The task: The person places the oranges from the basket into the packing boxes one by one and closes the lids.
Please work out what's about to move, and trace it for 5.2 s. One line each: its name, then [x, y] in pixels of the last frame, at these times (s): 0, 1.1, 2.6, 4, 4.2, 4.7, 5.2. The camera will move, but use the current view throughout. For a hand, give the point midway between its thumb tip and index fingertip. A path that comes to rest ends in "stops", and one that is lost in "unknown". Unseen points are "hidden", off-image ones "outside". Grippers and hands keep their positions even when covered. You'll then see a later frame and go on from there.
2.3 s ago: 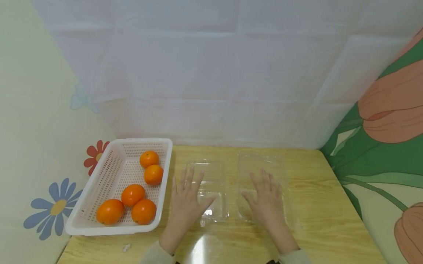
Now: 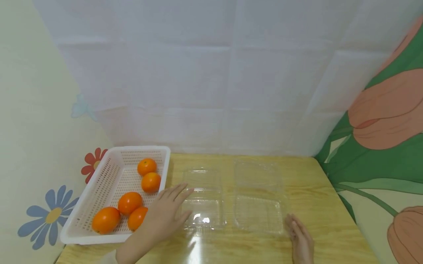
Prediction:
orange: [137, 219] [137, 219] [141, 214] [163, 196] [170, 197] [189, 200] [205, 198]
left hand: [193, 202] [153, 207] [148, 216] [170, 196] [176, 196] [195, 200] [213, 198]

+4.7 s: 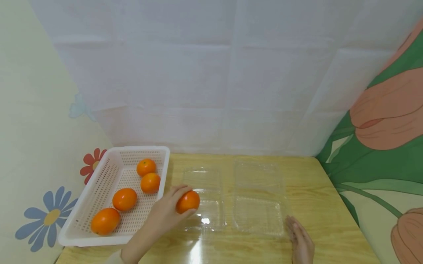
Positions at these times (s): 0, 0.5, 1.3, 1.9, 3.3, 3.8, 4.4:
orange: [188, 202] [205, 200] [224, 203] [243, 202] [270, 206] [276, 207] [277, 207]
left hand: [195, 201] [213, 200] [231, 203] [250, 205] [275, 208] [281, 209] [281, 207]

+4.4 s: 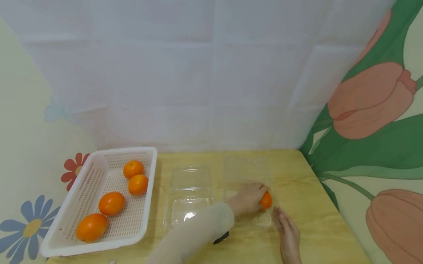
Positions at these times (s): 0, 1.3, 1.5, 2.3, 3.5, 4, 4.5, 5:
left hand: [269, 199] [259, 201] [250, 200] [202, 195] [140, 187] [122, 191] [121, 197] [119, 201]

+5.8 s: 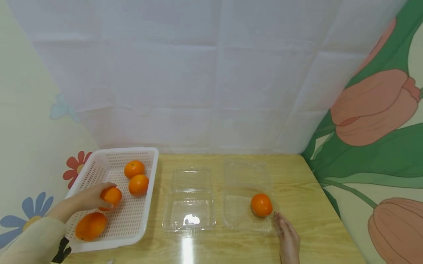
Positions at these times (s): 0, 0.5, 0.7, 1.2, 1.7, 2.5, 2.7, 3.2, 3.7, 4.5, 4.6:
orange: [111, 197] [112, 191] [115, 188] [133, 188] [156, 194] [185, 195] [195, 190] [210, 180] [221, 179] [238, 202] [238, 203]
left hand: [114, 199] [117, 192] [121, 189] [136, 188] [159, 195] [190, 197] [199, 192] [215, 182] [225, 183] [243, 205] [243, 206]

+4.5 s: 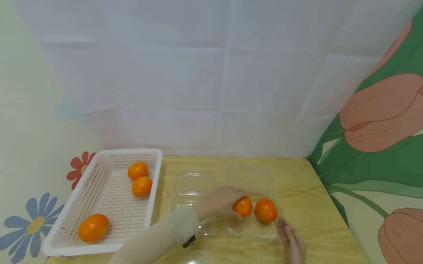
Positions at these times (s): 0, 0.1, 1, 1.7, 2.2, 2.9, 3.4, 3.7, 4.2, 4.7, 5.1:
left hand: [247, 210] [247, 211] [247, 209] [248, 210] [235, 208] [199, 192] [173, 178] [156, 171] [145, 172] [146, 178] [147, 181]

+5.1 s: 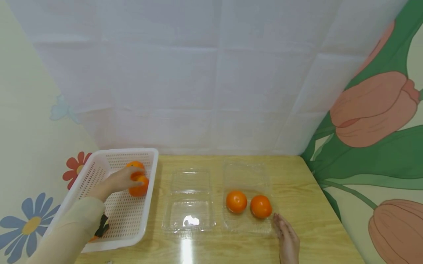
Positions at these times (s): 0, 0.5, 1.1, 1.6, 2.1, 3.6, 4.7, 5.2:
orange: [138, 186] [140, 186] [140, 186] [137, 182] [134, 180] [180, 186] [225, 204] [238, 213]
left hand: [144, 179] [146, 186] [145, 190] [142, 184] [139, 181] [186, 187] [232, 207] [245, 216]

